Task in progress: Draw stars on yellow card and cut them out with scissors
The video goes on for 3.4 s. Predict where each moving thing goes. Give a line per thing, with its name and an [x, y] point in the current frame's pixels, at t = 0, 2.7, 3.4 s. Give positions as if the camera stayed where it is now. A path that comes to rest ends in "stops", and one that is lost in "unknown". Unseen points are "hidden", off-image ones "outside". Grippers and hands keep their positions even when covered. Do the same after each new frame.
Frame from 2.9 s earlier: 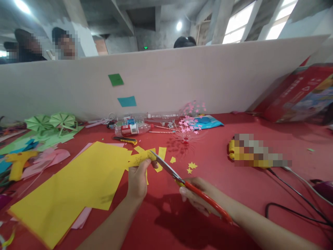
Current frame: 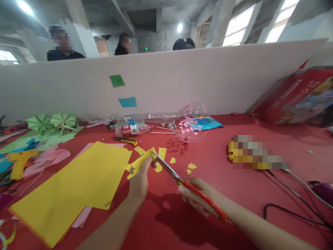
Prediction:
yellow card strip with star cutouts: [140, 162] hidden [139, 149]

